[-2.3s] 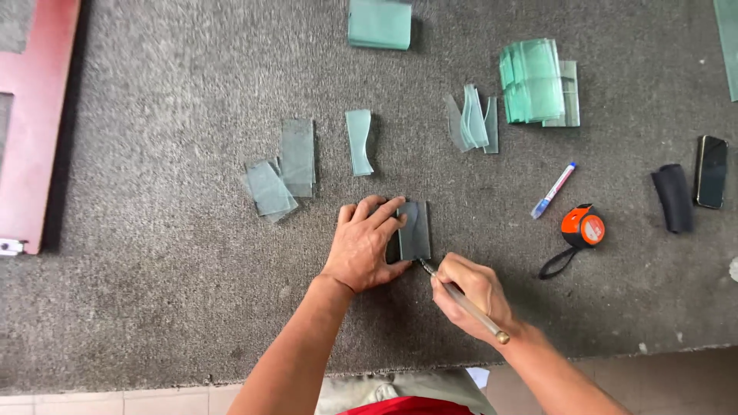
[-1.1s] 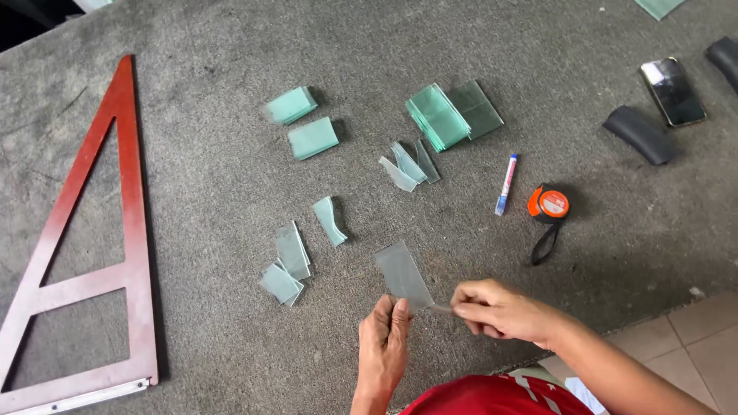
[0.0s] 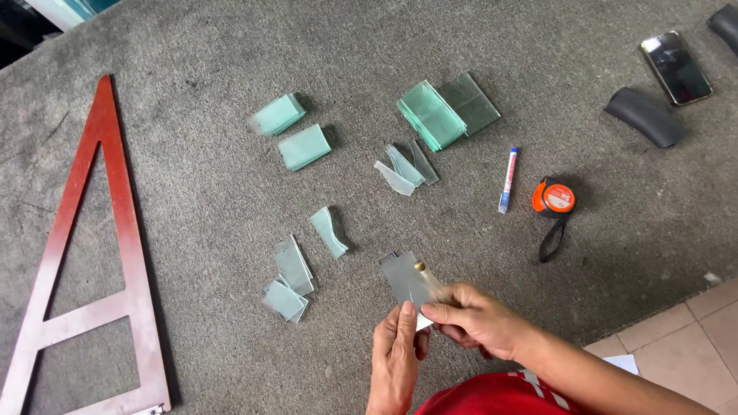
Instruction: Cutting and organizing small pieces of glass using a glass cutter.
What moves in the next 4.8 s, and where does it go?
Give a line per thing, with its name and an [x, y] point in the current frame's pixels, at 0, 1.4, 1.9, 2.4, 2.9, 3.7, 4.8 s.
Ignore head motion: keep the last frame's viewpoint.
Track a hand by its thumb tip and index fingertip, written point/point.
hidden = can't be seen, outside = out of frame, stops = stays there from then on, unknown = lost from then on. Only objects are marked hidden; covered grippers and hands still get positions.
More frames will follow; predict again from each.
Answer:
glass cutter with brass end: [436, 286] [464, 231] [458, 231] [450, 232] [450, 230] [415, 259] [483, 239]
small rectangular glass piece: hidden hidden [287, 115] [295, 145] [382, 262] [393, 271] [471, 227]
left hand: [408, 307]/[426, 335] [322, 162]/[309, 129] [286, 134]/[275, 110] [312, 158]/[283, 139] [404, 272]/[358, 246] [403, 306]/[354, 247] [320, 167]/[311, 144]
right hand: [430, 312]/[437, 317] [472, 231]/[477, 234] [470, 233]/[475, 236] [461, 228]/[466, 235] [460, 232]/[467, 236] [414, 276]/[422, 281] [471, 248]/[492, 230]

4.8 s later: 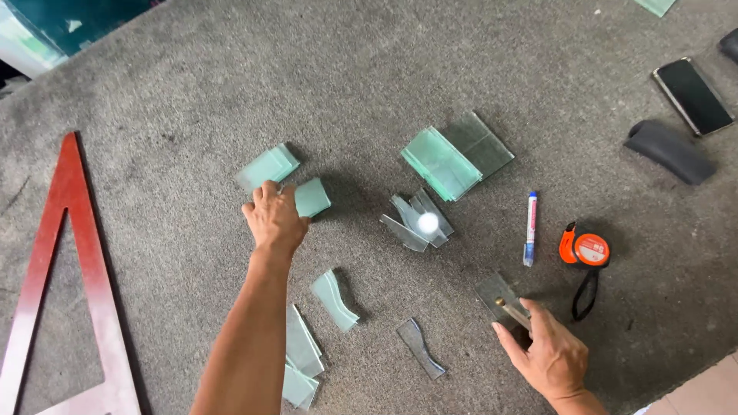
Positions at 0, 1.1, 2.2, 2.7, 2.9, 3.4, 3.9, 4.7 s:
glass cutter with brass end: [515, 314] [446, 347] [450, 353] [454, 352] [450, 352] [461, 350] [469, 383] [438, 402]
small rectangular glass piece: [500, 300] [489, 314] stops
small rectangular glass piece: [304, 199] [408, 358] [412, 377] [416, 375] [416, 373] [416, 376] [411, 378] [405, 388]
left hand: [303, 219]/[289, 191] outside/[365, 353] outside/[369, 363] outside/[393, 374] outside/[394, 374] outside/[393, 381] outside/[389, 383] outside/[387, 388]
right hand: [502, 324]/[525, 302] [446, 367]/[455, 367] [446, 383]/[448, 381] [449, 382]/[452, 381] [448, 382]/[451, 382] [452, 373]/[463, 397] [433, 385]/[434, 371] [400, 388]/[406, 395]

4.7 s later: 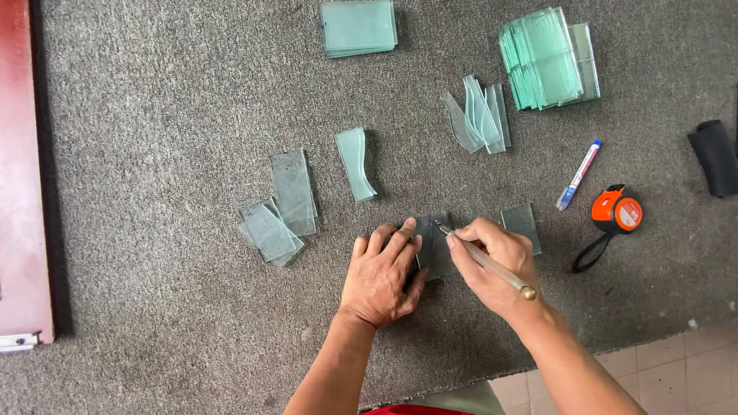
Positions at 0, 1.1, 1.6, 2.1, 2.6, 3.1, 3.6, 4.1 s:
glass cutter with brass end: [487, 261] [479, 268] [478, 276] [475, 293] [482, 310] [513, 327] [477, 227] [531, 247]
small rectangular glass piece: [434, 246] [436, 245] [436, 242] [436, 241] [439, 242] [450, 242] [455, 233] [497, 238]
left hand: [423, 270]/[417, 239] [426, 269]/[419, 239] [426, 268]/[420, 237] [425, 266]/[417, 231] [428, 267]/[420, 233] [438, 269]/[432, 232] [441, 256]/[424, 223] [487, 262]/[486, 293]
right hand: [453, 237]/[456, 244] [450, 236]/[460, 255] [455, 248]/[457, 266] [447, 264]/[456, 280] [455, 284]/[467, 298] [488, 306]/[496, 313] [461, 250]/[469, 244] [508, 275]/[505, 283]

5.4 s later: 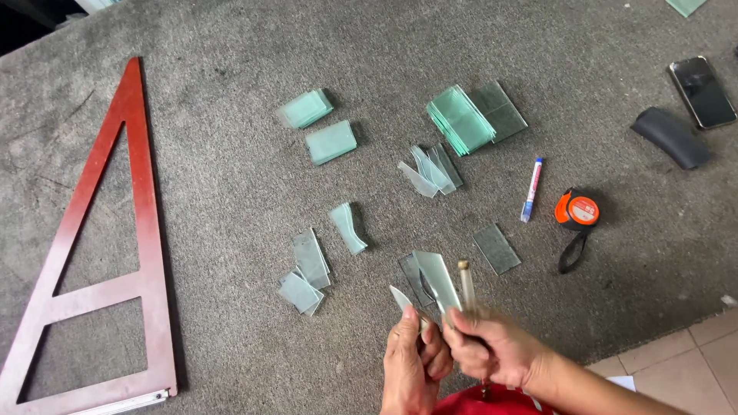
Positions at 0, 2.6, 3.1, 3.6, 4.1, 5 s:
glass cutter with brass end: [469, 300] [587, 331] [484, 273] [484, 291] [465, 269] [411, 243]
small rectangular glass piece: [405, 303] [366, 208] hidden hidden hidden hidden
small rectangular glass piece: hidden hidden [363, 125] [396, 144] [439, 297] [404, 270]
left hand: [405, 313]/[426, 344] [364, 211]/[340, 186] [355, 141]/[349, 120] [416, 164]/[387, 159] [467, 313]/[430, 312] [406, 313]/[362, 247]
right hand: [458, 319]/[462, 339] [566, 331]/[562, 332] [498, 270]/[500, 277] [502, 289]/[505, 296] [462, 303]/[459, 310] [408, 265]/[429, 273]

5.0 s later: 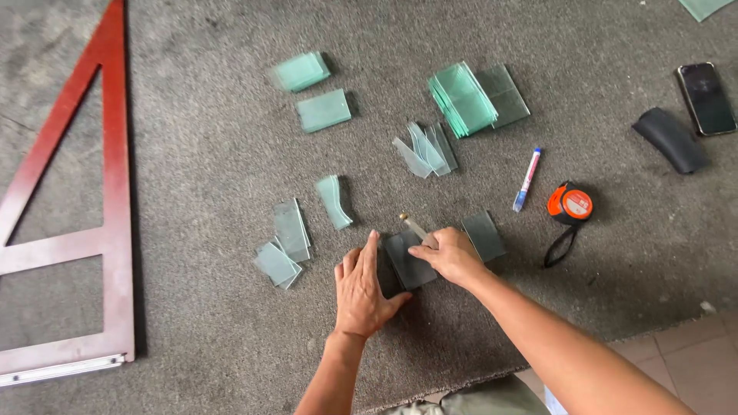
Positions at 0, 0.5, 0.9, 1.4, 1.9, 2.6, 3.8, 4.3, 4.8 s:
glass cutter with brass end: [420, 232] [421, 230] [427, 227] [434, 227] [501, 265] [477, 269] [430, 246] [427, 251] [422, 254]
left hand: [408, 300]/[373, 232] [409, 295]/[383, 230] [413, 294]/[385, 231] [415, 293]/[392, 247] [416, 292]/[393, 249] [412, 290]/[390, 248] stops
right hand: [414, 253]/[433, 263] [415, 254]/[434, 263] [417, 252]/[429, 262] [425, 245]/[433, 262] [479, 261]/[474, 261] [446, 260]/[446, 257] [404, 236]/[408, 240] [402, 239]/[405, 245] [397, 238]/[405, 249]

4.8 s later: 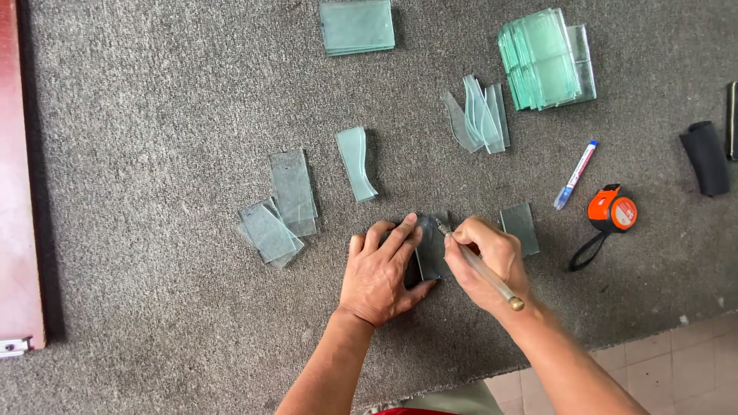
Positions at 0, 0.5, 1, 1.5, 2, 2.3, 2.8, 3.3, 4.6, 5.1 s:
glass cutter with brass end: [480, 266] [474, 276] [472, 290] [478, 301] [491, 312] [513, 326] [505, 248] [509, 245] [502, 253] [475, 234]
small rectangular glass piece: [434, 246] [434, 241] [434, 242] [435, 241] [439, 244] [445, 246] [450, 252] [456, 229] [472, 248] [447, 218]
left hand: [427, 284]/[417, 229] [428, 282]/[416, 226] [428, 280]/[417, 227] [429, 279]/[417, 225] [431, 282]/[419, 227] [437, 281]/[426, 228] [446, 284]/[432, 229] [451, 258]/[444, 277] [461, 276]/[456, 302] unknown
right hand: [450, 236]/[460, 253] [453, 247]/[455, 264] [448, 261]/[454, 273] [450, 275]/[458, 286] [461, 291]/[475, 302] [478, 305]/[490, 311] [488, 245]/[476, 255] [479, 255]/[481, 260] [490, 273]/[479, 282] [445, 257]/[436, 243]

